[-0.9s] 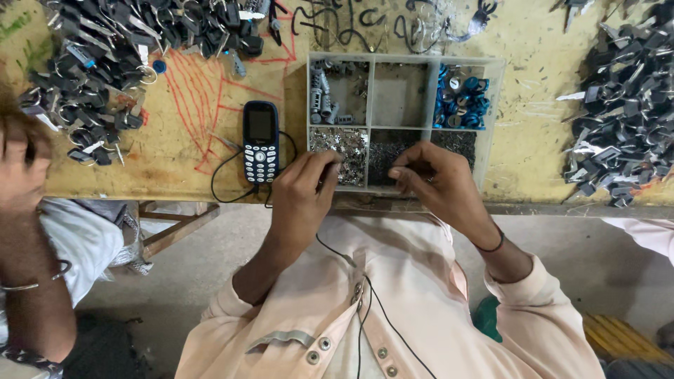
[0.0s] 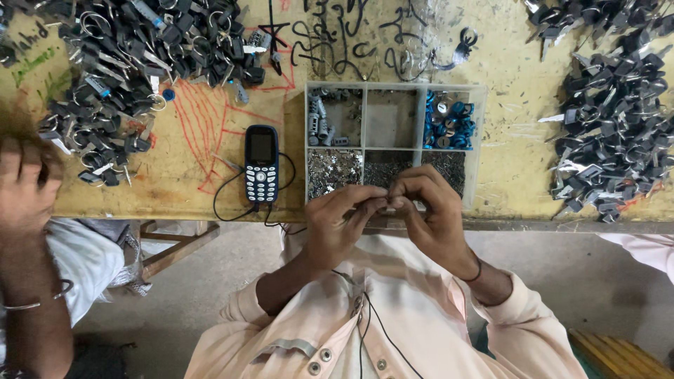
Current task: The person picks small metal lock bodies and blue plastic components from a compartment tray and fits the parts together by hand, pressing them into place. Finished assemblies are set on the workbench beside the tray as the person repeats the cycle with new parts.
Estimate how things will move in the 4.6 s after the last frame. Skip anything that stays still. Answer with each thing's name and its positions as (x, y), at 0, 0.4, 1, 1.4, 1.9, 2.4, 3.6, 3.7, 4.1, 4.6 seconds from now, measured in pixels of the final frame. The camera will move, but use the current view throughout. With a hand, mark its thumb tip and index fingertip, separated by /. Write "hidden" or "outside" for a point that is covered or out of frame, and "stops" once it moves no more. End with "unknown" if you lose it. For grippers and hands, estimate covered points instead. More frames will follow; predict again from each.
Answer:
small grey metal lock body: hidden hidden hidden hidden hidden hidden (388, 195) (386, 196) (384, 204) (399, 213)
tiny silver metal plate: (386, 197) (381, 201) (389, 203) (395, 201) (388, 212) (384, 206) (383, 194) (381, 198) (378, 202) hidden
left hand: (380, 202)/(379, 186) (381, 203)/(381, 198) (386, 205)/(386, 200) (387, 202)/(390, 195) (381, 215)/(386, 207) (381, 207)/(384, 201) (381, 199)/(374, 201) (380, 201)/(373, 203) (377, 208)/(370, 209) (388, 215)/(388, 195)
right hand: (397, 198)/(398, 193) (436, 188)/(441, 178) (443, 189)/(450, 180) (401, 207)/(404, 195) (401, 214)/(398, 204) (347, 126)/(336, 111) (407, 193)/(388, 180) (413, 203)/(388, 186) (406, 211)/(386, 194) (393, 212)/(392, 184)

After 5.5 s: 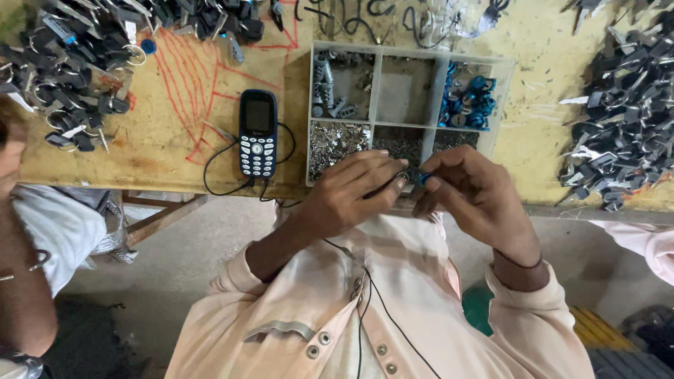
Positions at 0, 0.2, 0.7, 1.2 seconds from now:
small grey metal lock body: (406, 183) (404, 182) (397, 183) (383, 167)
round blue cap: (423, 179) (417, 174) (405, 178) (393, 168)
left hand: (390, 195)/(392, 185) (391, 192)/(391, 187) (390, 199)/(399, 172) (385, 173)/(393, 157)
right hand: (438, 182)/(428, 169) (428, 179)/(423, 168) (396, 188)/(402, 160) (586, 100)/(600, 94)

